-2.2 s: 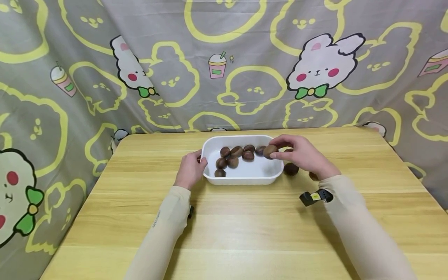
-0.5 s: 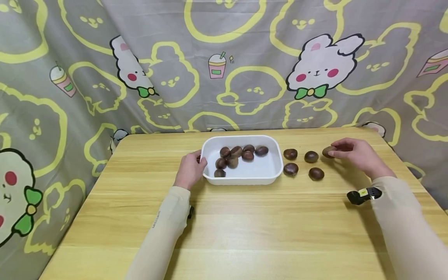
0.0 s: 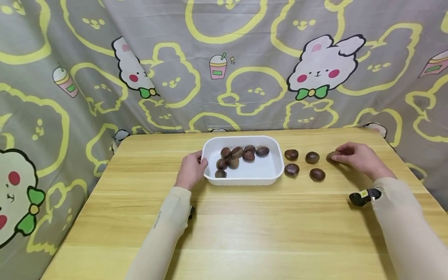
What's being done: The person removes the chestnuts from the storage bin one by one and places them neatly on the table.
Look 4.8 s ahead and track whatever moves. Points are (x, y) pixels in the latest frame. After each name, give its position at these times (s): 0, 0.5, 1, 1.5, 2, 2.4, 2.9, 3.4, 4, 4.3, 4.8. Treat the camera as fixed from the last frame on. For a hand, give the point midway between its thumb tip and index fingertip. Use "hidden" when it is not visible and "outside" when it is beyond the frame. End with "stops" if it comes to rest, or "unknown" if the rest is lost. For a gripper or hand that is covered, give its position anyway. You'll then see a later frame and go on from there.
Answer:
brown chestnut: (233, 163) (233, 163) (233, 163) (233, 163) (233, 163) (233, 163) (233, 163) (233, 163) (237, 160) (244, 156) (261, 147)
right hand: (336, 153) (337, 153) (332, 135) (279, 142) (245, 154) (234, 159) (230, 163) (230, 163) (235, 159) (241, 155) (260, 146)

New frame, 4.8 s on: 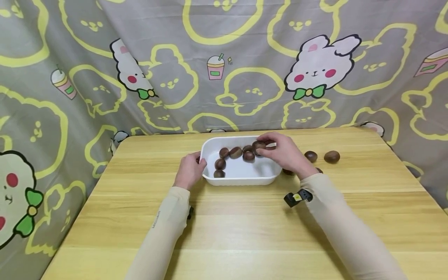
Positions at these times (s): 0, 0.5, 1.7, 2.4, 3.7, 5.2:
brown chestnut: (259, 147) (296, 142) (335, 170) stops
right hand: (258, 145) (296, 140) (335, 167) (335, 170) (259, 151) (257, 155)

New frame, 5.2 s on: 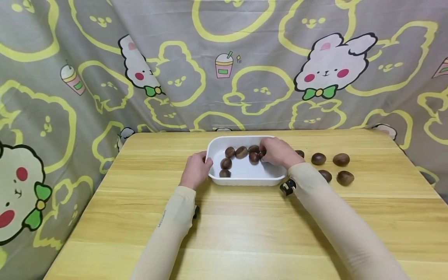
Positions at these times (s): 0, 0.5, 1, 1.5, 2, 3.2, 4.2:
brown chestnut: (264, 152) (262, 153) (264, 153) (274, 151) (291, 147) (328, 147) (364, 157)
right hand: (264, 156) (260, 154) (262, 152) (273, 150) (289, 145) (327, 144) (364, 153)

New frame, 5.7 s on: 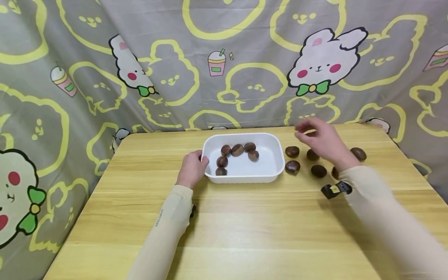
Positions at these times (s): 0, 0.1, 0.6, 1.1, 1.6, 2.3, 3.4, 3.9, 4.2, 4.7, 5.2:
brown chestnut: (253, 156) (253, 156) (253, 156) (253, 156) (250, 157) (247, 155) (257, 146) (271, 143) (281, 139) (303, 135) (329, 139)
right hand: (297, 131) (284, 134) (256, 147) (250, 152) (248, 156) (245, 155) (256, 146) (271, 142) (280, 137) (302, 133) (331, 137)

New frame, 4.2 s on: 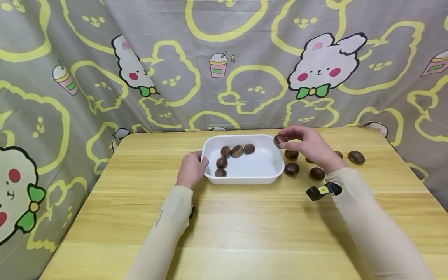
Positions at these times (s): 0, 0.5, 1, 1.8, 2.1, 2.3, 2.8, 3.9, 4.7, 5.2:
brown chestnut: (281, 141) (302, 137) (328, 141) (358, 164) (361, 170) stops
right hand: (280, 138) (302, 136) (330, 140) (359, 163) (360, 167) (361, 169) (361, 169) (277, 140) (250, 148) (249, 152)

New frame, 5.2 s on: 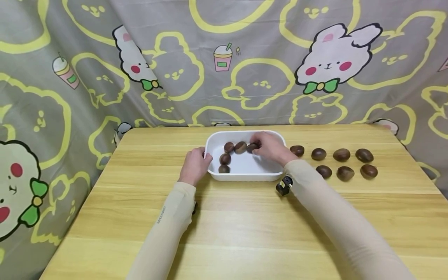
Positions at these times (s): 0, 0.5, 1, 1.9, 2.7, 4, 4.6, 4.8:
brown chestnut: (253, 148) (252, 150) (254, 147) (282, 150) (305, 175) (301, 184) (302, 183) (304, 181)
right hand: (253, 149) (253, 150) (255, 148) (284, 149) (306, 175) (303, 185) (303, 183) (304, 182)

